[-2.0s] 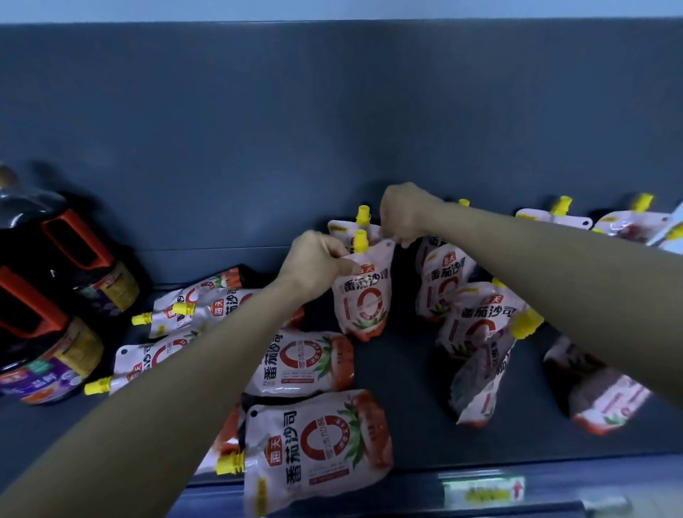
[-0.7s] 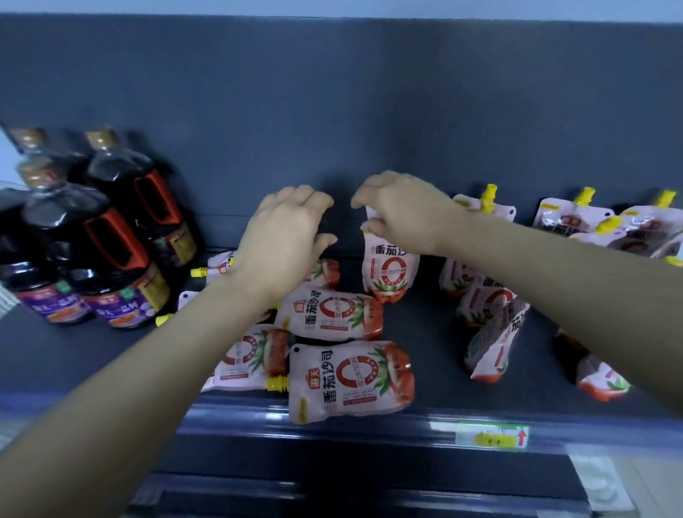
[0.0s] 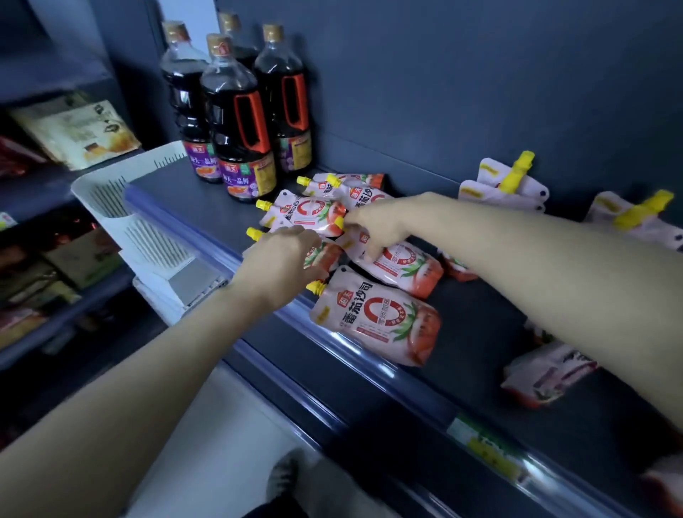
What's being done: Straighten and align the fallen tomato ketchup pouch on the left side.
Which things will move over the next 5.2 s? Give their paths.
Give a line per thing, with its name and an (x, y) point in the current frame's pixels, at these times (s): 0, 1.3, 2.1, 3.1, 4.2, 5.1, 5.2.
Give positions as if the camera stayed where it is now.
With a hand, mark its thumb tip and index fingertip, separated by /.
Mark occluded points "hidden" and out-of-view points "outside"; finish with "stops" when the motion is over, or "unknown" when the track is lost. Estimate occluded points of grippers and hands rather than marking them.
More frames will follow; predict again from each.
pink ketchup pouch with yellow cap: (395, 262) (440, 259) (487, 260) (468, 233) stops
pink ketchup pouch with yellow cap: (377, 314) (388, 321) (429, 288) (454, 300) stops
pink ketchup pouch with yellow cap: (363, 197) (363, 197) (363, 197) (363, 197) (363, 197) (377, 201) (374, 198)
left hand: (326, 267)/(315, 245) (357, 313)/(328, 308) (427, 254)/(426, 238) (453, 163)/(461, 138) (299, 83)/(293, 40) (349, 191)/(332, 195) (346, 194)/(326, 198)
right hand: (368, 263)/(347, 224) (418, 220)/(422, 210) (495, 223)/(506, 207) (541, 161)/(536, 148) (338, 68)/(343, 43) (350, 165)/(340, 150) (342, 167)/(337, 157)

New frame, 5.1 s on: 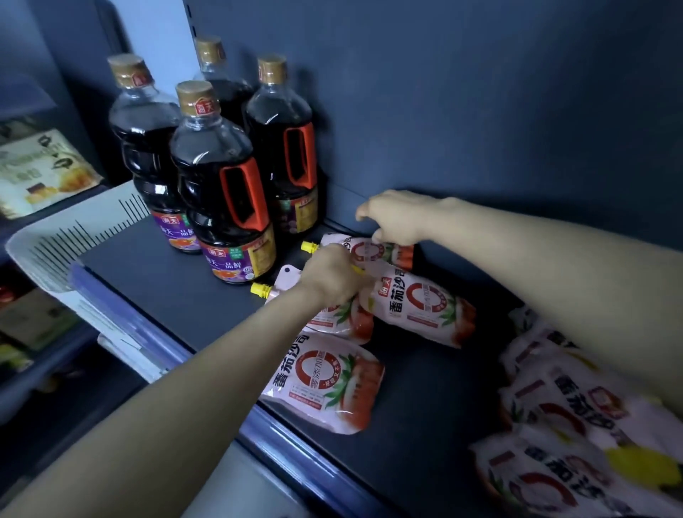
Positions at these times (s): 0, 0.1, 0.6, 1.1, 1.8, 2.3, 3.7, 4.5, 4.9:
pink ketchup pouch with yellow cap: (368, 252) (368, 252) (367, 257) (405, 248) (474, 243) (488, 233) (460, 236) stops
pink ketchup pouch with yellow cap: (419, 304) (416, 304) (379, 314) (402, 310) (436, 299) (460, 289) (435, 278) stops
pink ketchup pouch with yellow cap: (333, 315) (333, 315) (333, 315) (333, 315) (333, 315) (333, 315) (333, 315) (317, 305) (327, 299)
left hand: (376, 279)/(352, 284) (373, 286)/(347, 292) (346, 303)/(317, 306) (368, 279)/(348, 271) (420, 260)/(417, 264) (449, 259)/(445, 258) (188, 294)/(187, 246) (237, 341)/(234, 312) (264, 359)/(257, 328)
right hand: (373, 237)/(357, 214) (362, 240)/(353, 221) (336, 266)/(317, 229) (385, 226)/(386, 212) (517, 223)/(530, 224) (533, 217)/(523, 220) (275, 269)/(284, 236) (281, 313)/(290, 282) (306, 280)/(317, 271)

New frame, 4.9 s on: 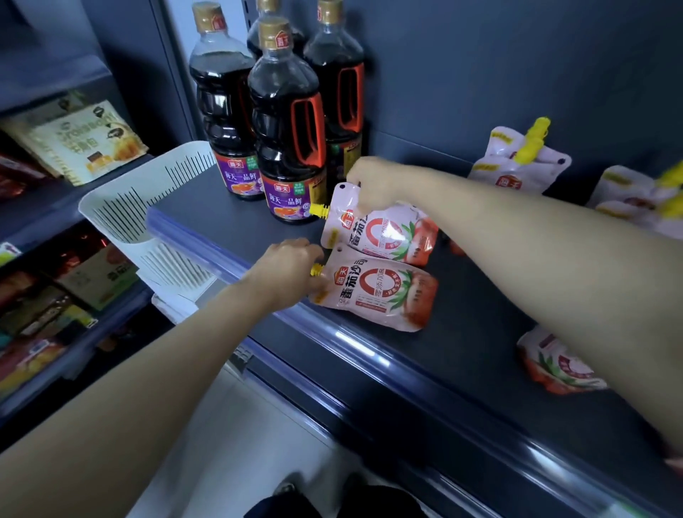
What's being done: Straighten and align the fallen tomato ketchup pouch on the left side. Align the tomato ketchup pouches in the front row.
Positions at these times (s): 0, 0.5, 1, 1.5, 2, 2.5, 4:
pink ketchup pouch with yellow cap: (381, 229) (398, 198) (467, 232) (478, 230) (482, 251) (482, 251) hidden
pink ketchup pouch with yellow cap: (376, 287) (388, 277) (400, 255) (426, 263) (423, 275) (423, 275) hidden
left hand: (330, 279)/(319, 257) (344, 256)/(332, 245) (402, 213)/(393, 207) (432, 221)/(414, 215) (510, 126)/(527, 104) outside unknown
right hand: (361, 213)/(374, 200) (434, 164)/(429, 165) (523, 199)/(520, 199) (537, 194)/(538, 206) (575, 164)/(594, 142) outside unknown

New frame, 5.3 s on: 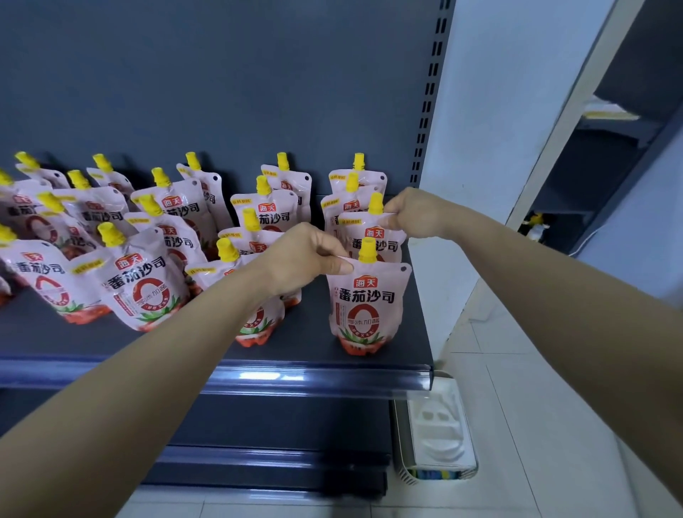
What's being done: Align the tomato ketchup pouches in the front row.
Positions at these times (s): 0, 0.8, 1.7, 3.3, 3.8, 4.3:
pink ketchup pouch with yellow cap: (372, 237) (367, 244) (364, 246) (361, 246) (361, 245) (365, 240)
pink ketchup pouch with yellow cap: (347, 207) (347, 207) (347, 207) (366, 207) stops
left hand: (350, 267)/(355, 267) (339, 273)/(343, 274) (338, 224)/(342, 211) (348, 237)/(344, 235) (349, 213)/(343, 215) (354, 275)/(363, 271)
right hand: (381, 222)/(393, 238) (371, 231)/(380, 241) (403, 197)/(383, 192) (389, 213)/(393, 218) (397, 197)/(389, 199) (388, 177)/(382, 179)

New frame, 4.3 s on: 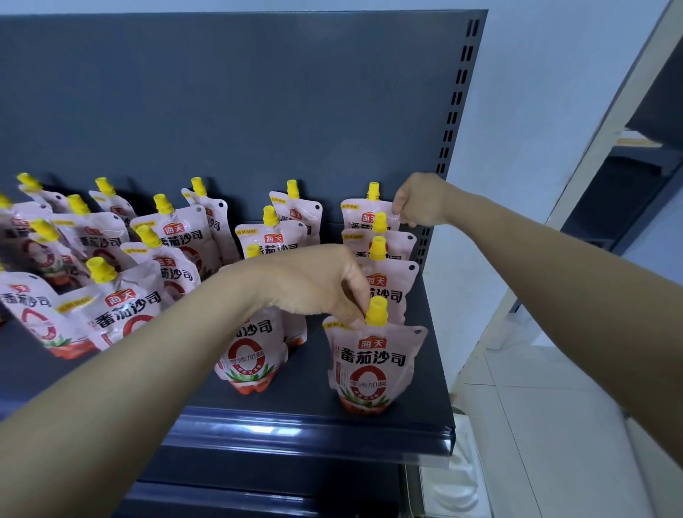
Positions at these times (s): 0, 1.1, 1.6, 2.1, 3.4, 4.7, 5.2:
pink ketchup pouch with yellow cap: (382, 286) (377, 289) (377, 289) (376, 287) (365, 299) stops
pink ketchup pouch with yellow cap: (379, 244) (379, 244) (379, 244) (384, 243) (365, 255) stops
pink ketchup pouch with yellow cap: (250, 349) (250, 349) (250, 349) (250, 349) (244, 362) (236, 361) (237, 363)
pink ketchup pouch with yellow cap: (288, 318) (288, 318) (288, 318) (288, 318) (233, 302) (233, 287) (237, 290)
pink ketchup pouch with yellow cap: (298, 214) (298, 214) (298, 214) (298, 214) (298, 214) (298, 214) (278, 206)
left hand: (368, 327)/(379, 322) (354, 270)/(349, 275) (359, 277)/(352, 280) (356, 276)/(346, 278) (220, 339)/(232, 328) (214, 339)/(223, 333) (240, 279)/(245, 268)
right hand: (405, 210)/(398, 211) (408, 203)/(404, 212) (392, 182)/(407, 193) (405, 241)/(400, 240) (270, 277)/(284, 267) (277, 274)/(281, 278) (290, 229)/(295, 215)

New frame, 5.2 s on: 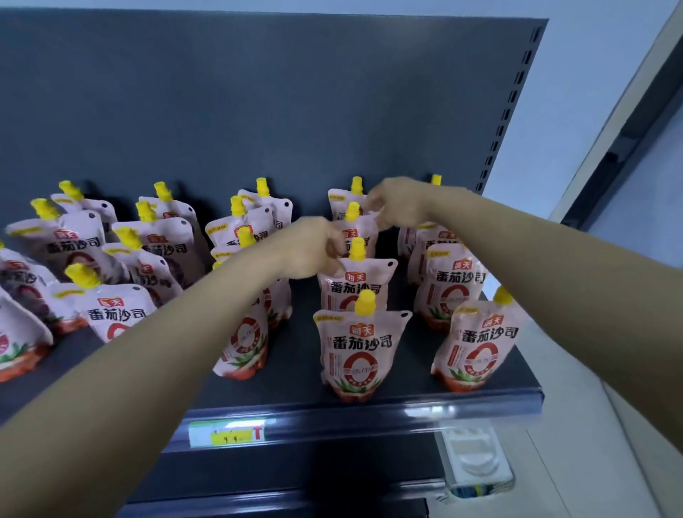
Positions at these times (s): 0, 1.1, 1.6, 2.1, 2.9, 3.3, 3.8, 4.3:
left hand: (344, 273)/(343, 264) (349, 273)/(339, 280) (333, 215)/(332, 217) (340, 233)/(337, 235) (344, 239)/(331, 236) (346, 239)/(330, 240) (339, 234)/(338, 232) (248, 239)/(237, 234)
right hand: (376, 224)/(370, 211) (371, 231)/(374, 228) (382, 181)/(380, 188) (374, 202)/(368, 197) (376, 196)/(376, 198) (393, 179)/(376, 183) (381, 177)/(371, 181) (278, 232)/(277, 227)

